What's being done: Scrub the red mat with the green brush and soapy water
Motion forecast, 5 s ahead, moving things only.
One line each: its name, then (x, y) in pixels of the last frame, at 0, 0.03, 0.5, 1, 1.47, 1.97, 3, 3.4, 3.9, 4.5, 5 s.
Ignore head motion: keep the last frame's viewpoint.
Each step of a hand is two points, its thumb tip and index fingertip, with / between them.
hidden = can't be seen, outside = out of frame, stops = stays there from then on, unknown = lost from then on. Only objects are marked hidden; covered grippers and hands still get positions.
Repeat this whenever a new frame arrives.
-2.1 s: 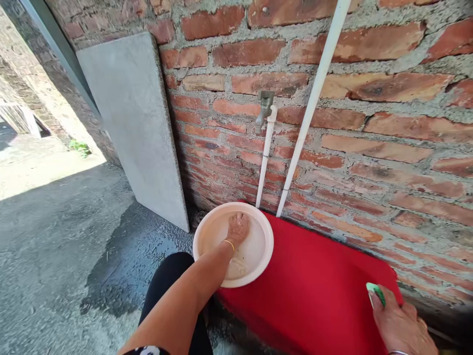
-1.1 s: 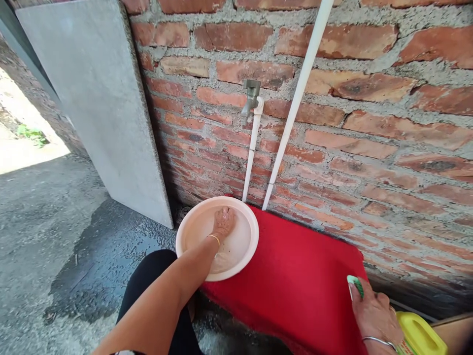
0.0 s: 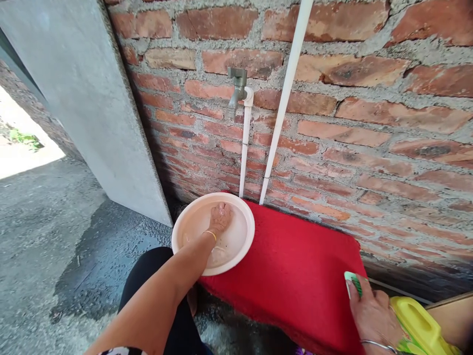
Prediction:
green scrub brush: hidden hidden (267, 279) (355, 288) (285, 283) (302, 277) (333, 267) (247, 261) (341, 260) (261, 270) (354, 275)

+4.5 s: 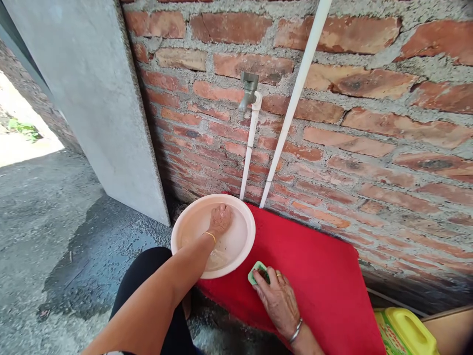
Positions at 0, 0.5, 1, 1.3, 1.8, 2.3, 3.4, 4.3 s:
green scrub brush: (259, 275) (353, 285) (250, 262) (284, 237) (347, 262) (257, 244) (309, 227) (282, 248)
right hand: (262, 281)/(256, 269) (347, 277)/(354, 273) (248, 266)/(244, 258) (282, 239)/(283, 234) (341, 255)/(347, 254) (250, 251)/(250, 247) (307, 225)/(311, 223) (280, 251)/(281, 245)

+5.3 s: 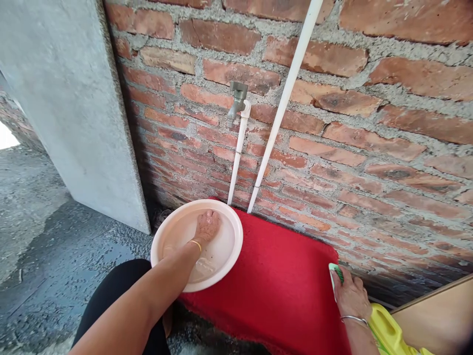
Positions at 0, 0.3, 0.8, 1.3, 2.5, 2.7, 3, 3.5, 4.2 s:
green scrub brush: (336, 275) (269, 263) (297, 261) (330, 276) (347, 300) (316, 290) (255, 269) (264, 268) (325, 301)
right hand: (333, 269)/(340, 266) (269, 269)/(269, 260) (294, 263)/(297, 256) (325, 270)/(331, 267) (343, 290)/(346, 283) unknown

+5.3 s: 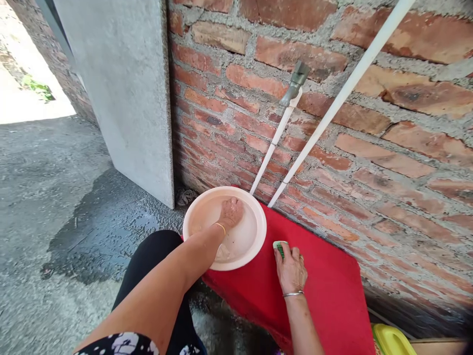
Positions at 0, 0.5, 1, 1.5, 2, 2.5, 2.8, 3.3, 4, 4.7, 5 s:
green scrub brush: (281, 251) (280, 254) (261, 257) (350, 314) (252, 276) (361, 342) (334, 330) (331, 317) (294, 269) (340, 308) (351, 310)
right hand: (279, 248)/(283, 245) (279, 251)/(282, 247) (258, 259)/(259, 252) (347, 301)/(356, 303) (251, 283)/(252, 272) (354, 328)/(361, 325) (333, 326)/(338, 318) (327, 311)/(333, 302) (290, 269)/(294, 262) (340, 308)/(342, 301) (347, 302)/(354, 299)

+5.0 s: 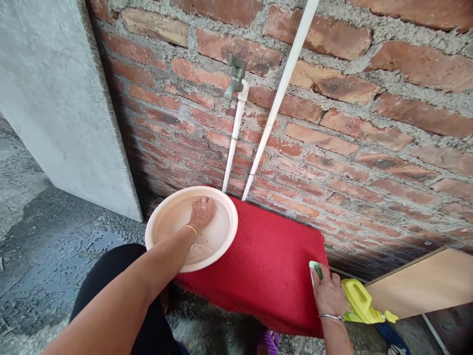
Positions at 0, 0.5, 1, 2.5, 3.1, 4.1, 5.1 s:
green scrub brush: (317, 274) (291, 251) (243, 255) (309, 261) (247, 233) (250, 246) (249, 240)
right hand: (314, 268)/(320, 264) (289, 244)/(294, 242) (242, 258)/(242, 251) (304, 254)/(312, 250) (247, 235)/(246, 226) (250, 250)/(249, 239) (248, 244)/(248, 234)

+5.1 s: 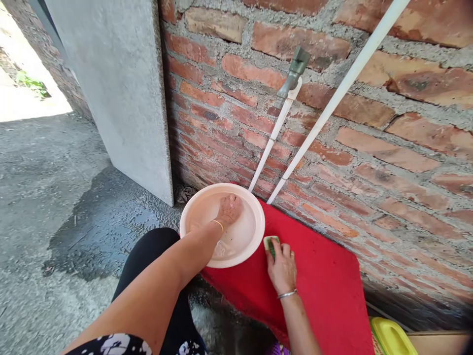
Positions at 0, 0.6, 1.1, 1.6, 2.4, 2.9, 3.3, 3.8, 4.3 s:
green scrub brush: (272, 248) (335, 286) (272, 252) (331, 293) (258, 265) (307, 237) (305, 280) (297, 233) (316, 288)
right hand: (271, 251)/(272, 241) (330, 281)/(339, 273) (272, 256)/(271, 245) (329, 282)/(335, 273) (260, 268)/(253, 257) (303, 238)/(307, 232) (301, 279)/(304, 266) (295, 235)/(298, 228) (311, 287)/(316, 274)

